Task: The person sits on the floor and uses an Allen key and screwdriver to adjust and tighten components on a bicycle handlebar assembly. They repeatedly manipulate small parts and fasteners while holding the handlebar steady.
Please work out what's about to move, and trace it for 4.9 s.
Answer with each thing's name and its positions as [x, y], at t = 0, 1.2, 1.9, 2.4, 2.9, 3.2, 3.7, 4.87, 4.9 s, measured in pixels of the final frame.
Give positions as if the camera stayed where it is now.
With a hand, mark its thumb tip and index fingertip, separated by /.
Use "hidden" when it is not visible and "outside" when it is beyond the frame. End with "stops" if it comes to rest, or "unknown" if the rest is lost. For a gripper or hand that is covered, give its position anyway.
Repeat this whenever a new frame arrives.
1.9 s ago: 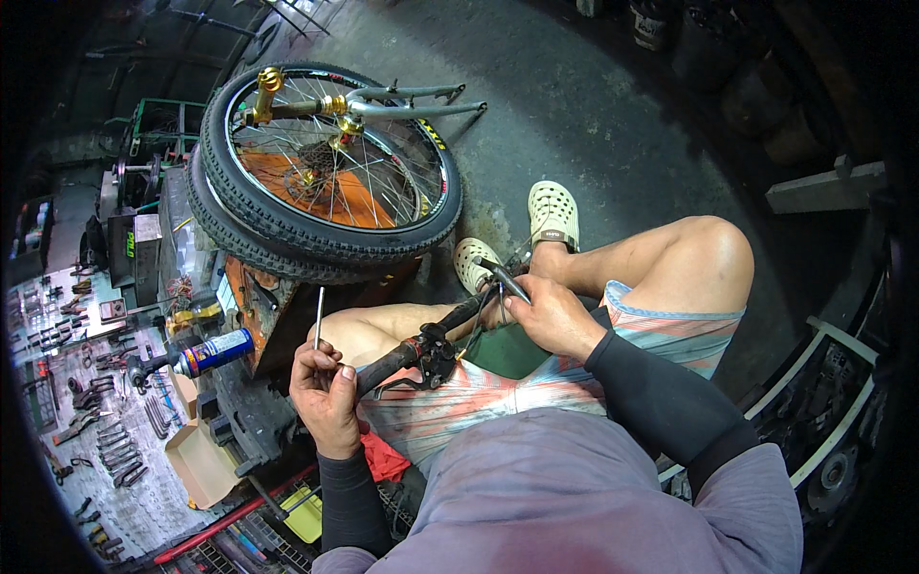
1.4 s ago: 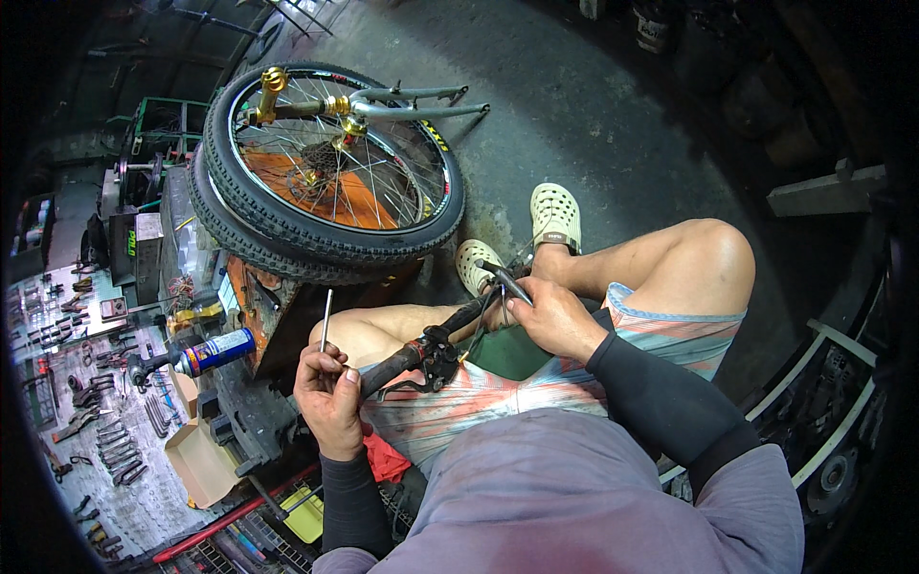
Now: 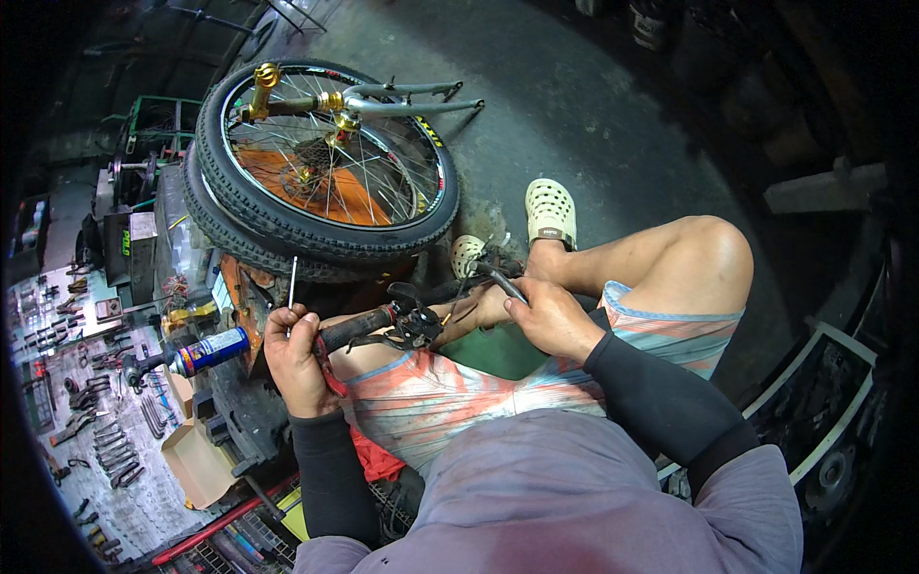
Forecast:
black bicycle handlebar with levers: [409, 306] [424, 314] [436, 318] [424, 323] [420, 322] [423, 320] [442, 334] [482, 364] [484, 364]
silver Allen key: [293, 287] [309, 292] [317, 296] [304, 315] [301, 312] [301, 310] [339, 327] [430, 381] [432, 381]
dark T-handle wrench: [505, 284] [507, 272] [535, 265] [509, 271] [503, 275] [501, 277] [502, 279] [492, 301] [492, 305]
left hand: [309, 319]/[296, 315] [334, 313]/[321, 312] [339, 334]/[327, 337] [320, 349]/[307, 348] [316, 347]/[305, 346] [318, 346]/[305, 348] [373, 378]/[345, 384] [451, 438]/[422, 444] [452, 439]/[423, 445]
right hand: [508, 300]/[515, 297] [513, 292]/[518, 283] [532, 282]/[523, 263] [513, 296]/[520, 293] [512, 298]/[520, 298] [512, 299]/[522, 299] [511, 299]/[522, 297] [484, 342]/[489, 323] [482, 348]/[485, 327]

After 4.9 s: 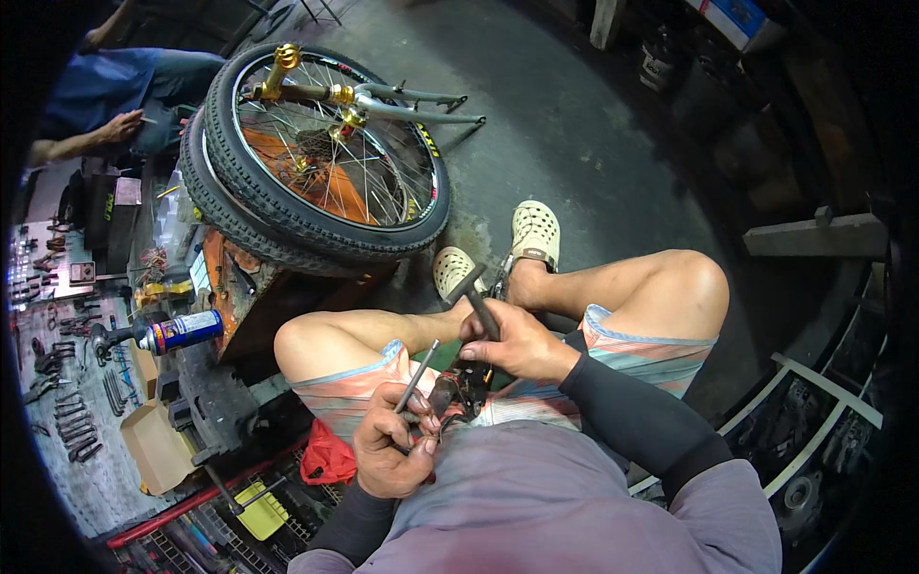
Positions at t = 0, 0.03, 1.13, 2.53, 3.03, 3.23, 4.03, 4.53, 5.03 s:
black bicycle handlebar with levers: [467, 366] [468, 367] [468, 367] [414, 325] [434, 330] [417, 321] [452, 324] [458, 329] [479, 345]
silver Allen key: [416, 377] [418, 378] [415, 373] [302, 304] [332, 314] [293, 312] [354, 320] [390, 340] [478, 401]
dark T-handle wrench: [480, 307] [479, 311] [474, 310] [491, 293] [569, 240] [571, 239] [558, 243] [530, 253] [514, 296]
left hand: [433, 437]/[405, 441] [433, 437]/[405, 441] [431, 433]/[400, 437] [321, 353]/[301, 346] [350, 372]/[325, 370] [311, 353]/[295, 350] [363, 384]/[332, 375] [386, 396]/[356, 398] [449, 451]/[438, 447]
right hand: [468, 346]/[474, 328] [465, 352]/[470, 332] [454, 353]/[462, 336] [476, 311]/[484, 318] [551, 237]/[538, 255] [556, 236]/[543, 253] [541, 241]/[531, 260] [514, 262]/[511, 278] [507, 304]/[506, 320]

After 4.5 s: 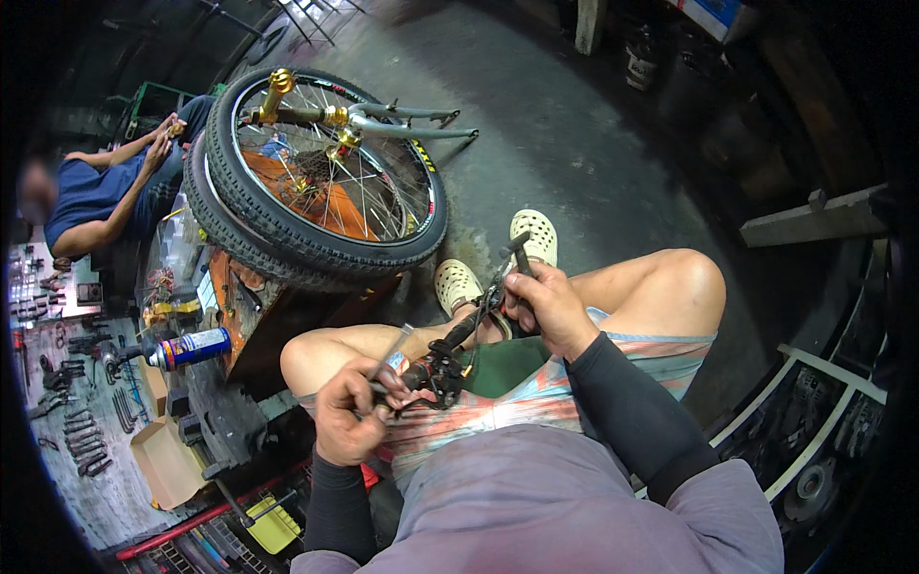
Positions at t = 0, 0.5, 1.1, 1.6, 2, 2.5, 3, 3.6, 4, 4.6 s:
black bicycle handlebar with levers: [457, 340] [478, 355] [415, 365] hidden hidden hidden [424, 367] [412, 351] [419, 358] [419, 361]
silver Allen key: [391, 353] [478, 409] [450, 363] [424, 359] [440, 327] [458, 292] [474, 262] [453, 294] [427, 337] [433, 328]
dark T-handle wrench: [523, 263] [510, 306] [348, 309] [286, 292] [257, 283] [233, 276] stops
left hand: [389, 407]/[360, 410] [452, 459]/[440, 454] [452, 425]/[452, 408] [433, 412]/[430, 400] [440, 406]/[435, 384] [416, 382]/[391, 336] [408, 370]/[383, 341] [376, 378]/[362, 356] [377, 405]/[361, 388] [376, 405]/[368, 387]
right hand: [509, 273]/[507, 289] [504, 314]/[504, 330] [393, 307]/[354, 285] [241, 271]/[242, 263] [252, 252]/[258, 245] [338, 400]/[322, 368] [463, 267]/[463, 265] [456, 301]/[453, 292] [434, 341]/[426, 333] [433, 336]/[430, 329]

